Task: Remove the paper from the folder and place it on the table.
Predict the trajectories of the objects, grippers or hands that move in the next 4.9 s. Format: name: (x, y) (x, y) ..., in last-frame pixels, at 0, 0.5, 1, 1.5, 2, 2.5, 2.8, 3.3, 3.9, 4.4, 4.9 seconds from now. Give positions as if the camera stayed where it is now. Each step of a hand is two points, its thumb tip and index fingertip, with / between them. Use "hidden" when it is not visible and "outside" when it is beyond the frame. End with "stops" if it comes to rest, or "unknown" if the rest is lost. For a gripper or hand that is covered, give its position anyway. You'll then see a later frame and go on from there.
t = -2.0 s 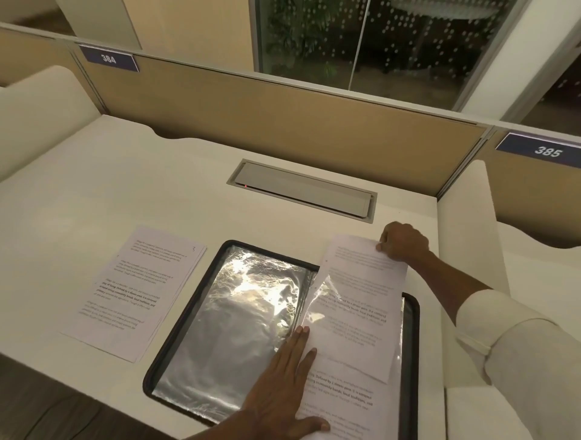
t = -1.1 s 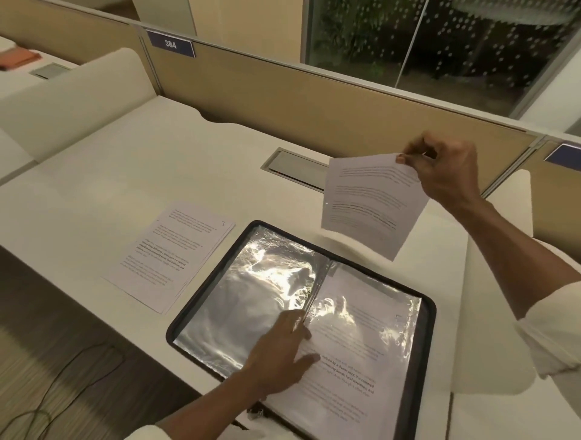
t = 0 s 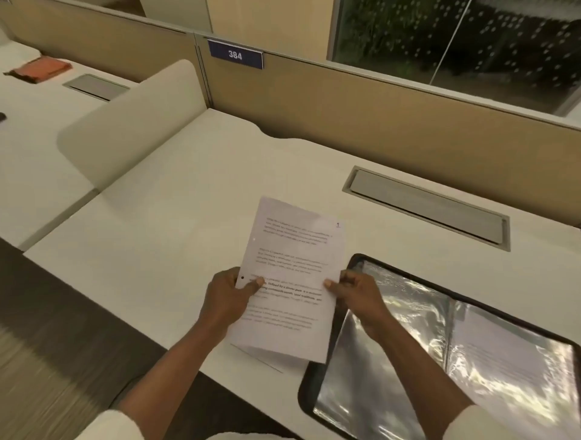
printed paper sheet: (289, 279) (278, 300) (278, 299) (261, 293) stops
black folder with clear plastic sleeves: (445, 363) (445, 363) (445, 363) (445, 363) (435, 386) (477, 402) (455, 393) (442, 389) (447, 389) (485, 399) (471, 395)
left hand: (263, 276)/(260, 275) (254, 287)/(242, 292) (273, 295)/(257, 294) (442, 386)/(424, 379) (519, 439)/(487, 420) (492, 384)/(492, 393) (395, 336)/(393, 345) (385, 348)/(374, 316) (505, 390)/(489, 376) outside/(551, 375) (543, 354)/(525, 359)
right hand: (326, 283)/(327, 281) (307, 299)/(316, 308) (327, 317)/(338, 326) (483, 409)/(523, 407) outside/(537, 436) outside/(514, 417) (524, 414)/(531, 399) (528, 408)/(569, 406) (537, 404)/(564, 395) (555, 411)/(561, 391) (576, 337)/(569, 337)

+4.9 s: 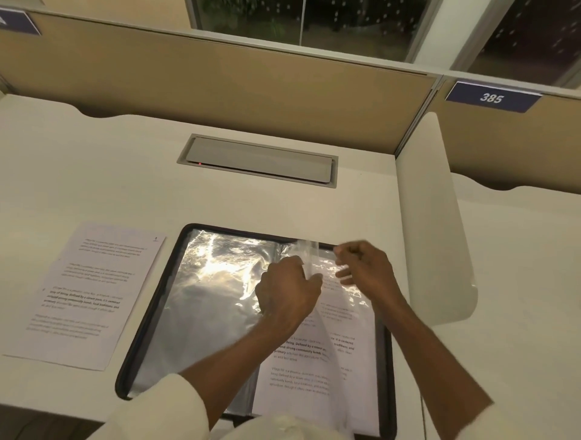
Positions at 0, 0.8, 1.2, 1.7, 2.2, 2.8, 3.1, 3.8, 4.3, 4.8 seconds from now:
printed paper sheet: (320, 340) (313, 327) (325, 307) (332, 211) (312, 157) (196, 272) (119, 288) (94, 293) (81, 294) (81, 294)
left hand: (317, 272)/(301, 280) (325, 316)/(299, 295) (309, 389)/(287, 317) (297, 356)/(288, 323) (305, 375)/(287, 318) (161, 267)/(162, 268) (73, 290)/(75, 291) (68, 287)/(37, 276) (227, 331)/(222, 325) (302, 366)/(288, 352)
right hand: (338, 249)/(338, 250) (329, 279)/(340, 266) (339, 247)/(346, 239) (356, 153)/(361, 152) (351, 104)/(356, 104) (241, 185)/(254, 179) (167, 280)/(178, 271) (140, 301)/(145, 296) (279, 345)/(292, 332) (312, 359)/(352, 346)

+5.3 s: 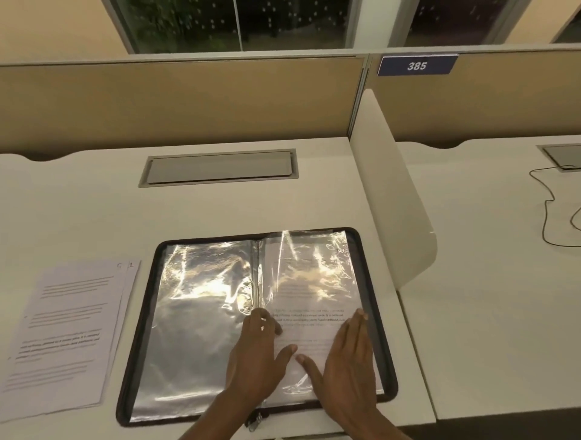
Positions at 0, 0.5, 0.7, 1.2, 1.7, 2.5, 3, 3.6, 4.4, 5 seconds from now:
left hand: (297, 344)/(281, 332) (299, 311)/(270, 316) (272, 320)/(271, 333) (274, 309)/(271, 326) (257, 302)/(273, 332) (165, 335)/(163, 339) (184, 336)/(153, 323) (309, 302)/(298, 291) (296, 239)/(303, 260) (275, 237)/(296, 256)
right hand: (299, 349)/(349, 316) (293, 363)/(272, 337) (281, 377)/(266, 337) (260, 376)/(246, 340) (313, 299)/(300, 299) (228, 394)/(220, 344) (270, 327)/(270, 289) (318, 260)/(335, 241) (310, 258)/(310, 247) (279, 234)/(279, 225)

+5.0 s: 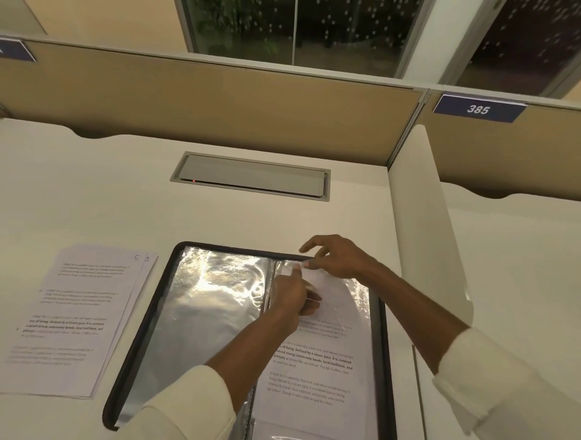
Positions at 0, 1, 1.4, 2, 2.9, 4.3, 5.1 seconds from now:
printed paper sheet: (318, 349) (326, 331) (329, 268) (301, 171) (91, 306) (73, 318) (73, 318)
black folder with clear plastic sleeves: (261, 345) (260, 339) (260, 339) (260, 339) (260, 339) (260, 339) (257, 358)
left hand: (296, 265)/(314, 290) (329, 366)/(292, 313) (291, 356)/(292, 335) (308, 375)/(288, 333) (17, 332)/(19, 334) (244, 381)/(240, 363) (282, 343)/(249, 339)
right hand: (301, 263)/(302, 253) (327, 273)/(333, 262) (331, 215)/(341, 201) (302, 134)/(308, 130) (113, 270)/(131, 252) (277, 376)/(335, 366) (267, 404)/(256, 379)

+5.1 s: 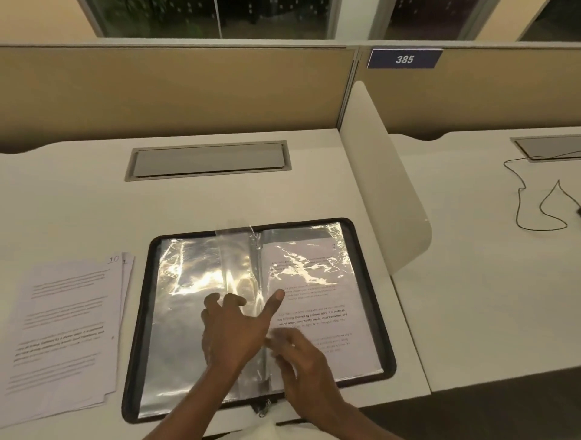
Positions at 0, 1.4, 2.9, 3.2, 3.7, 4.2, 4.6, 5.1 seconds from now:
printed paper sheet: (316, 308) (316, 308) (316, 308) (316, 308) (319, 299) (308, 239) (298, 178) (265, 177)
black folder with clear plastic sleeves: (260, 318) (264, 312) (261, 309) stops
left hand: (280, 293)/(249, 303) (306, 298)/(294, 294) (305, 240)/(306, 251) (296, 225)/(321, 259) (331, 320)/(291, 296) (332, 334)/(290, 302) (322, 318)/(292, 298) (274, 283)/(244, 271)
right hand: (279, 352)/(264, 332) (326, 254)/(326, 243) (303, 245)/(303, 236) (314, 243)/(310, 239) (319, 244)/(320, 235) (309, 178)/(315, 170) (313, 117)/(311, 116) (263, 121)/(272, 117)

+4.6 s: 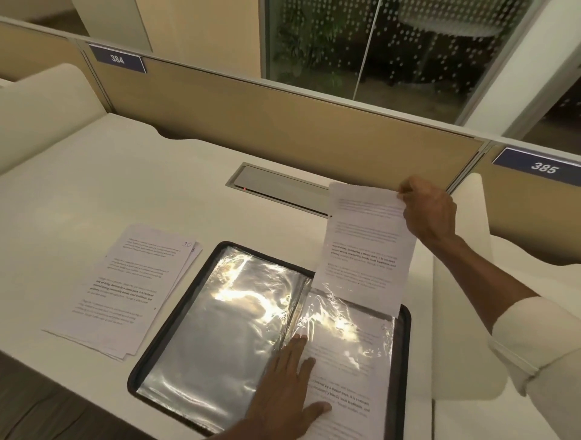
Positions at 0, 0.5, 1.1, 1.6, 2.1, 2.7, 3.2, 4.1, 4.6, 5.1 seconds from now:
printed paper sheet: (368, 247) (333, 242) (173, 270) (126, 285) (131, 290) (126, 288) stops
black folder with clear plastic sleeves: (281, 349) (281, 349) (281, 349) (281, 349) (281, 349) (281, 349) (279, 358) (278, 362) (279, 364) (285, 364)
left hand: (333, 403)/(312, 361) (300, 340)/(279, 311) (143, 277)/(144, 272) (100, 277)/(96, 276) (105, 278)/(89, 271) (212, 329)/(205, 329) (280, 396)/(268, 390) (188, 325)/(186, 331) (254, 321)/(244, 332) (338, 288)/(335, 325)
right hand: (408, 195)/(406, 193) (353, 191)/(363, 190) (223, 225)/(245, 221) (157, 298)/(163, 293) (165, 297)/(171, 286) (274, 379)/(317, 385) (313, 429)/(351, 425) (352, 347)/(368, 327) (371, 318)/(388, 294) (351, 314)/(361, 309)

